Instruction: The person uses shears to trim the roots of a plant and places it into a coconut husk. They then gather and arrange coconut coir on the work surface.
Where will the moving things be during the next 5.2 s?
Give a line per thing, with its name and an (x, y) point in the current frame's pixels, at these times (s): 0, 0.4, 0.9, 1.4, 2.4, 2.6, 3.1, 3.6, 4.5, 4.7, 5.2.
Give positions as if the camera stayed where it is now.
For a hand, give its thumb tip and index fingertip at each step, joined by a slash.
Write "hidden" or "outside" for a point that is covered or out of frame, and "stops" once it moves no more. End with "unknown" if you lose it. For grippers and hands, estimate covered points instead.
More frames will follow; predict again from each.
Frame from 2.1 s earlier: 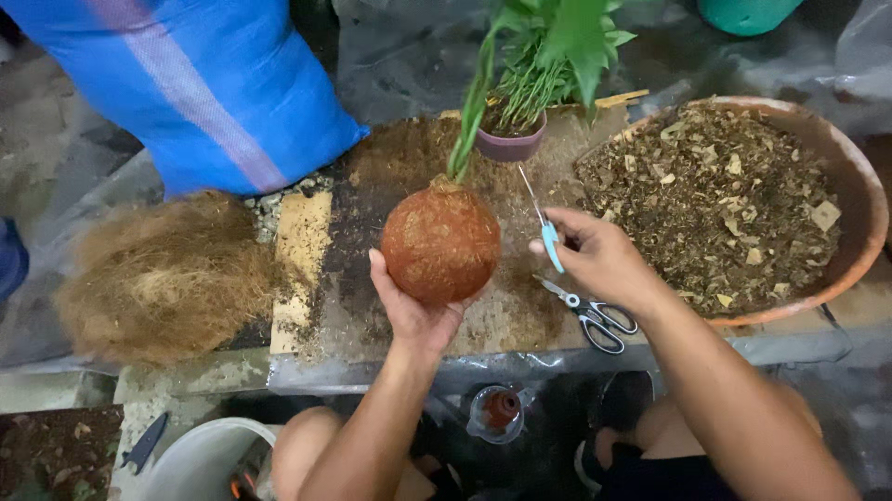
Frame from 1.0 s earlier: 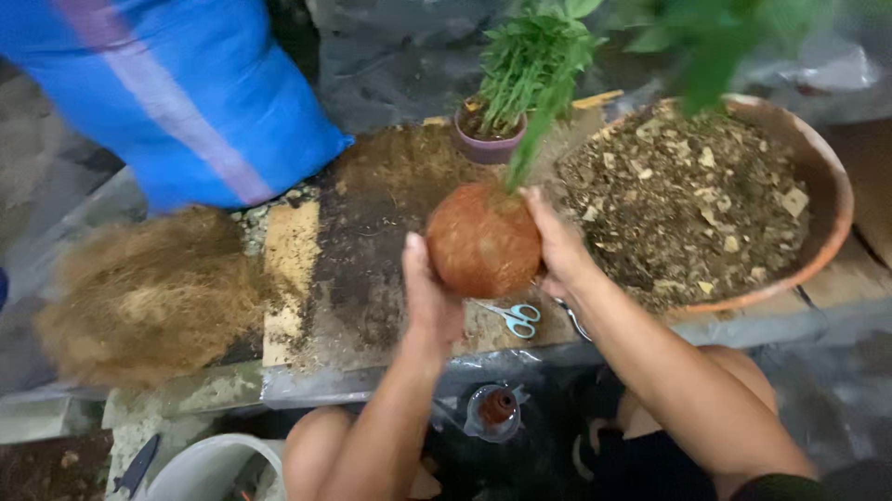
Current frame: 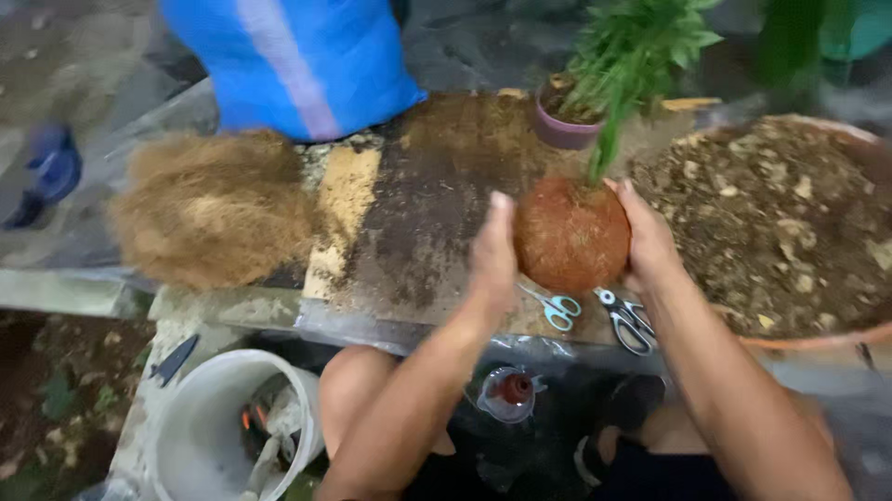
plant with a twine-wrapped coir root ball: (571, 235) (558, 262) (546, 246) (539, 233) (560, 233) (563, 253) (544, 228) (557, 239) (565, 258) (560, 256) (544, 245)
left hand: (500, 199)/(517, 204) (508, 212)/(540, 218) (501, 220)/(522, 212) (486, 228)/(494, 210) (498, 218)/(532, 201) (505, 208)/(546, 208) (493, 229)/(489, 211) (503, 211)/(533, 203) (497, 225)/(555, 219) (489, 226)/(550, 211) (480, 244)/(524, 213)
right hand: (624, 186)/(590, 185) (599, 199)/(564, 201) (592, 210)/(581, 198) (549, 240)/(589, 192) (582, 236)/(599, 173) (590, 242)/(592, 187) (561, 235)/(595, 185) (627, 203)/(595, 189) (652, 201)/(574, 209) (635, 196)/(584, 199) (574, 248)/(591, 192)

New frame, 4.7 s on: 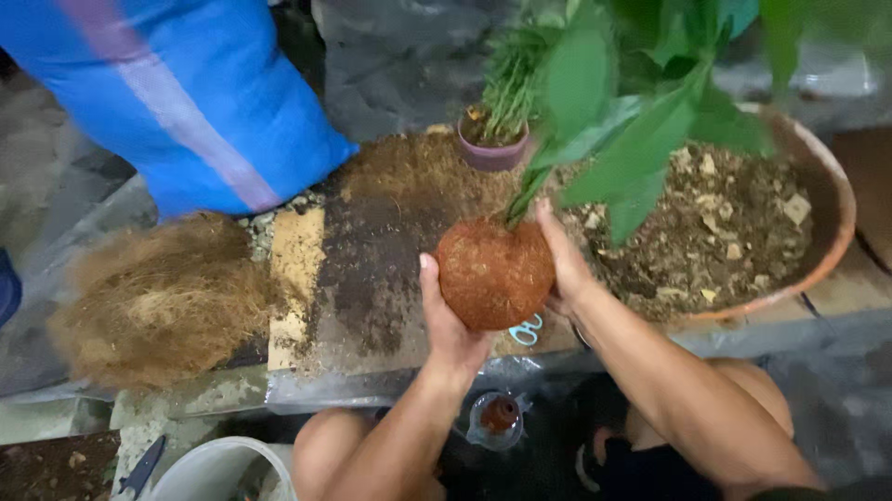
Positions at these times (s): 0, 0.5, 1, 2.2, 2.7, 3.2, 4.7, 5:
plant with a twine-wrapped coir root ball: (495, 271) (476, 265) (500, 276) (473, 263) (473, 253) (485, 255) (483, 258) (487, 248)
left hand: (421, 258)/(476, 233) (414, 277)/(453, 240) (414, 252)/(489, 238) (411, 260)/(458, 233) (399, 257)/(448, 226) (417, 249)/(443, 225) (426, 246)/(461, 231) (421, 251)/(456, 226)
right hand: (547, 205)/(510, 215) (500, 263)/(512, 208) (522, 260)/(499, 213) (466, 273)/(497, 200) (523, 245)/(525, 187) (546, 220)/(511, 212) (534, 218)/(498, 225) (546, 219)/(510, 217)

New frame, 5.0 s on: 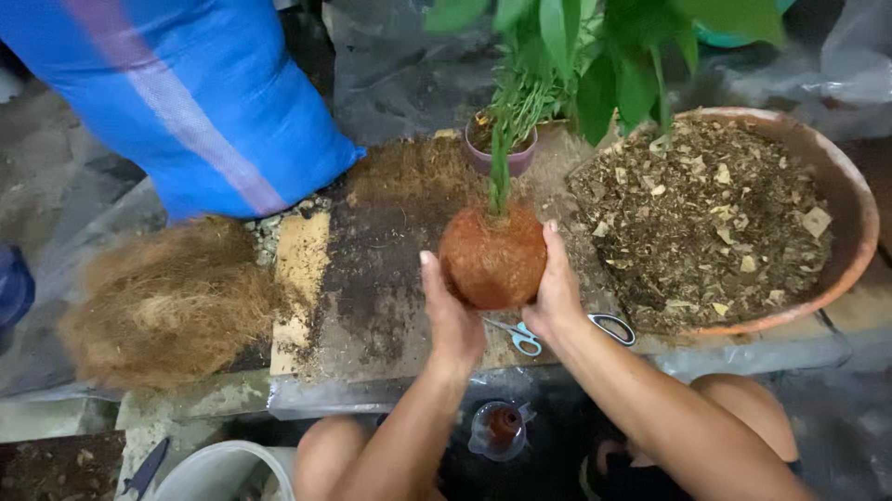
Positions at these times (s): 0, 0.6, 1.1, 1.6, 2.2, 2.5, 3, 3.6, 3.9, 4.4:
plant with a twine-wrapped coir root ball: (492, 255) (483, 278) (486, 273) (486, 269) (484, 248) (464, 248) (479, 251) outside outside outside
left hand: (425, 258)/(462, 232) (437, 261)/(469, 243) (434, 262)/(472, 245) (436, 258)/(472, 238) (427, 244)/(447, 238) (407, 249)/(426, 243) (395, 274)/(436, 257) (413, 288)/(443, 287) (388, 293)/(411, 294) (372, 278)/(381, 292)
right hand: (552, 225)/(517, 223) (477, 270)/(502, 219) (489, 258)/(511, 221) (485, 256)/(498, 225) (472, 194)/(482, 185) (444, 208)/(454, 196) (473, 192)/(490, 191) outside outside outside

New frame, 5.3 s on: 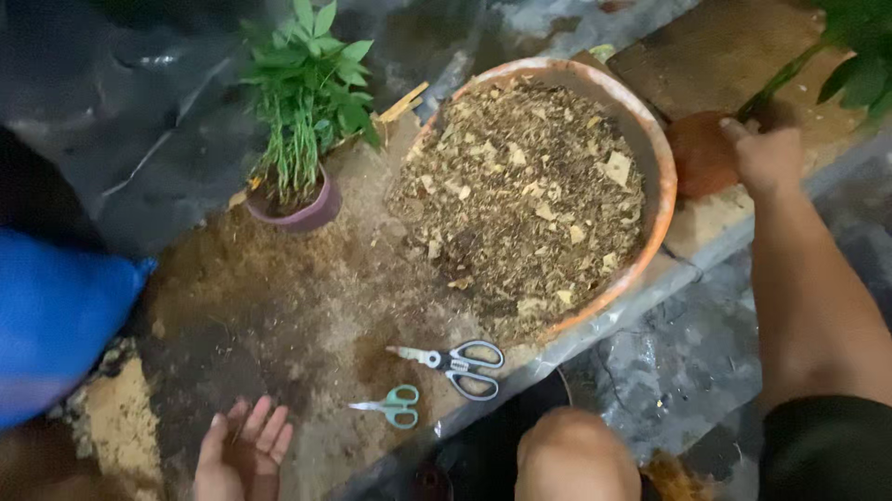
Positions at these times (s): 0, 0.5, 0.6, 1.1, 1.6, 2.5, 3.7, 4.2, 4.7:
small light-blue scissors: (390, 406) (390, 406) (390, 406) (390, 406) (390, 406) (396, 332) (406, 312) (453, 301) (514, 287)
black-and-white handled shears: (454, 365) (454, 365) (454, 365) (454, 365) (454, 365) (454, 365) (454, 365) (449, 367) (490, 320)
left hand: (215, 419)/(246, 407) (229, 410)/(255, 376) (205, 418)/(258, 368) (73, 499)/(227, 367) outside/(167, 386) (105, 451)/(200, 374) (209, 399)/(263, 378) (223, 403)/(271, 386) (212, 421)/(267, 405)
right hand: (723, 122)/(758, 111) (691, 180)/(714, 151) (571, 210)/(583, 174) (231, 466)/(206, 370) (428, 336)/(437, 327) (411, 336)/(426, 303) (434, 309)/(439, 298) (484, 355)/(485, 336) (525, 282)/(522, 247)

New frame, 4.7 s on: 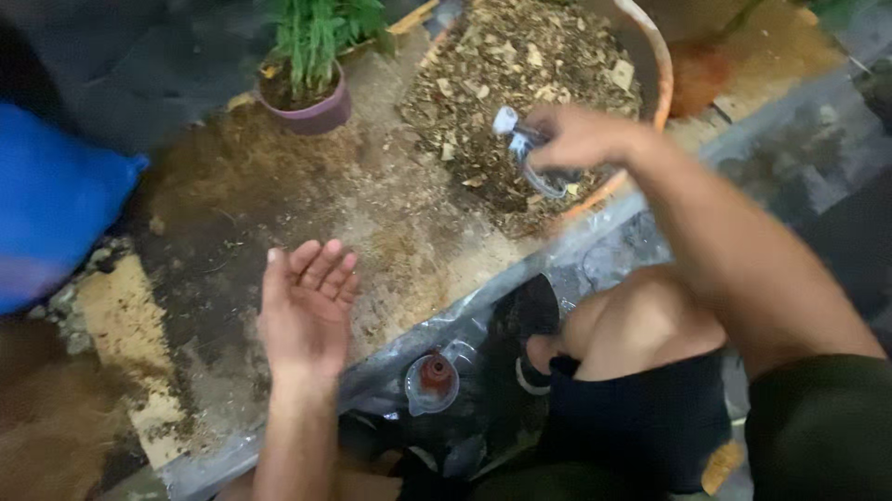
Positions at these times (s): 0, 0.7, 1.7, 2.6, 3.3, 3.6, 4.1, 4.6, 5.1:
small light-blue scissors: (537, 150) (664, 224) hidden hidden hidden hidden hidden hidden hidden
black-and-white handled shears: (530, 153) (652, 180) (604, 179) stops
clump of coconut coir: (49, 411) (49, 411) (49, 411) (49, 411) (49, 411) (49, 411) (49, 411) (49, 411) (13, 431)
left hand: (269, 252)/(315, 246) (248, 302)/(288, 295) (166, 296)/(208, 277) (125, 269)/(155, 246) outside (10, 412)/outside (43, 460)/(30, 442) outside outside
right hand: (535, 165)/(529, 143) (631, 185)/(634, 193) unknown

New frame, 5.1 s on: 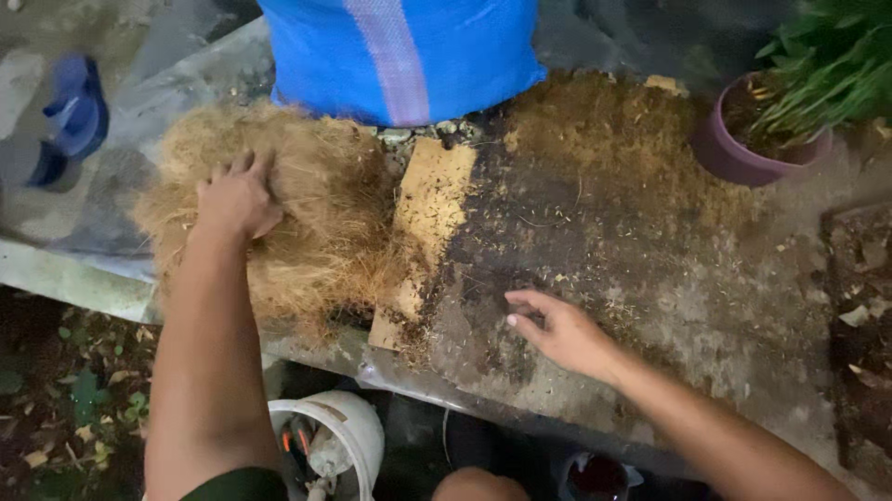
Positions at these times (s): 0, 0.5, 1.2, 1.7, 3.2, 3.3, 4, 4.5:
clump of coconut coir: (272, 209) (186, 46) (600, 248) (618, 314) (561, 325) (559, 325) (613, 255) (614, 253)
loose tuft of coconut coir: hidden hidden hidden hidden (343, 184) (278, 203) (288, 273) (288, 273)
left hand: (280, 198)/(272, 143) (85, 46)/outside (568, 197)/(592, 197) (533, 271)/(538, 278) (325, 218)/(317, 201) (253, 215)/(243, 190) (603, 259)/(554, 212) (599, 278)/(603, 235)
right hand: (511, 321)/(508, 295) (534, 316)/(529, 293) (718, 301)/(675, 273) (729, 310)/(705, 315) (583, 327)/(632, 281) (583, 330)/(615, 289) (653, 306)/(659, 251) (719, 265)/(675, 253)

